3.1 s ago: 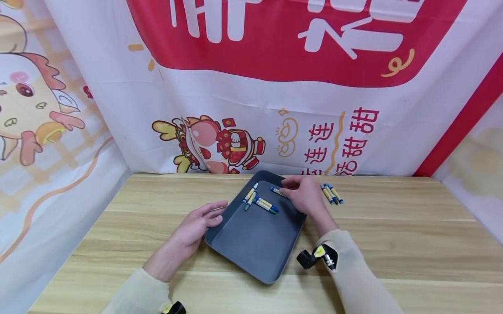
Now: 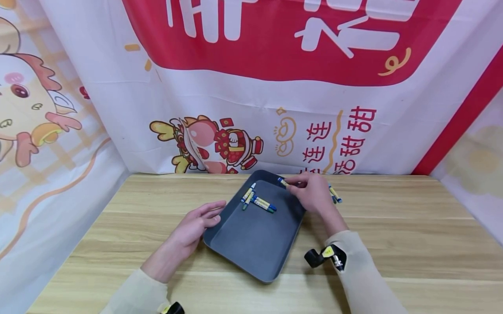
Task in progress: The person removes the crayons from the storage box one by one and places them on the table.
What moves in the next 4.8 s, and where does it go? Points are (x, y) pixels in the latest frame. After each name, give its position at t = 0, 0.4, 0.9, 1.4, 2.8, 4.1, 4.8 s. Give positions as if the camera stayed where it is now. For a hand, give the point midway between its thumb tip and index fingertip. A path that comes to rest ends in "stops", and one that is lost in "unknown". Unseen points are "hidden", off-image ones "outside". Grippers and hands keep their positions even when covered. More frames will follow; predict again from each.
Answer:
blue crayon with yellow wrapper: (286, 184) (306, 180) (326, 180) (336, 184) (336, 190) stops
right hand: (283, 183) (301, 179) (321, 177) (330, 181) (331, 187) (331, 183) (307, 173)

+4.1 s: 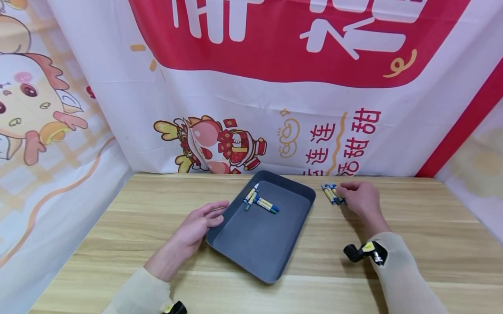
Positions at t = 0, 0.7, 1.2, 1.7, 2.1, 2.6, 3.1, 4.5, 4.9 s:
right hand: (334, 185) (310, 174) (289, 175) (271, 180) (262, 185) (262, 196) stops

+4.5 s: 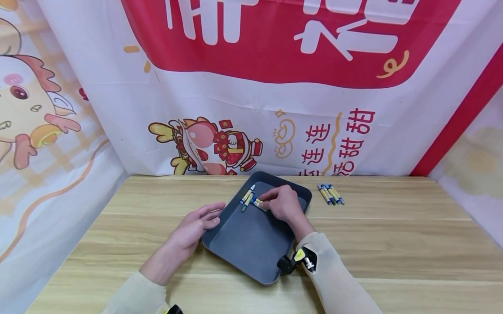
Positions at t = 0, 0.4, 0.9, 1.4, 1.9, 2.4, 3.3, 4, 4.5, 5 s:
blue crayon with yellow wrapper: (261, 203) (262, 201) (269, 193) (284, 185) (306, 179) (327, 180) (339, 192) stops
right hand: (257, 201) (257, 199) (263, 191) (280, 183) (302, 178) (321, 176) (334, 186) stops

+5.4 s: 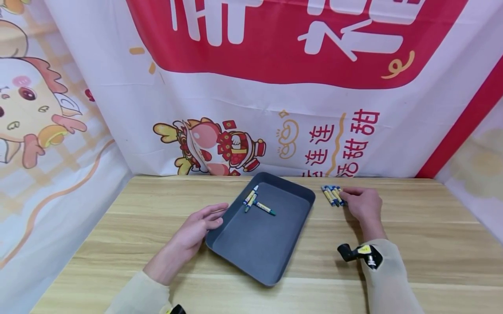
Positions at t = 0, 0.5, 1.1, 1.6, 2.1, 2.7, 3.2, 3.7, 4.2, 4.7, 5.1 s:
right hand: (338, 189) (339, 188) (340, 185) (328, 176) (307, 175) (282, 174) (265, 179) (259, 192) (256, 202) stops

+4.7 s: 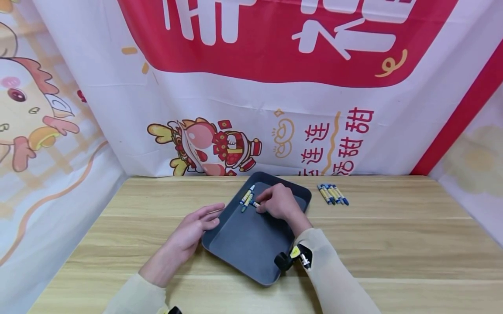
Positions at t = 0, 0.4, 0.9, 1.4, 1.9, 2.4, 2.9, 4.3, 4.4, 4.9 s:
green crayon with yellow wrapper: (259, 207) (260, 206) (263, 198) (273, 190) (295, 185) (318, 179) (336, 180) (344, 194) stops
right hand: (253, 204) (253, 204) (257, 196) (268, 189) (291, 182) (313, 177) (331, 177) (338, 189) stops

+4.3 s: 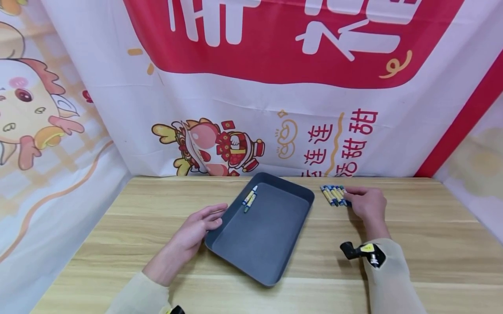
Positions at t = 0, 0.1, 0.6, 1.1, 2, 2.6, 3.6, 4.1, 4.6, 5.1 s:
right hand: (341, 190) (342, 190) (342, 191) (341, 191) (340, 180) (322, 175) (273, 172) (253, 177) (250, 188) (250, 194)

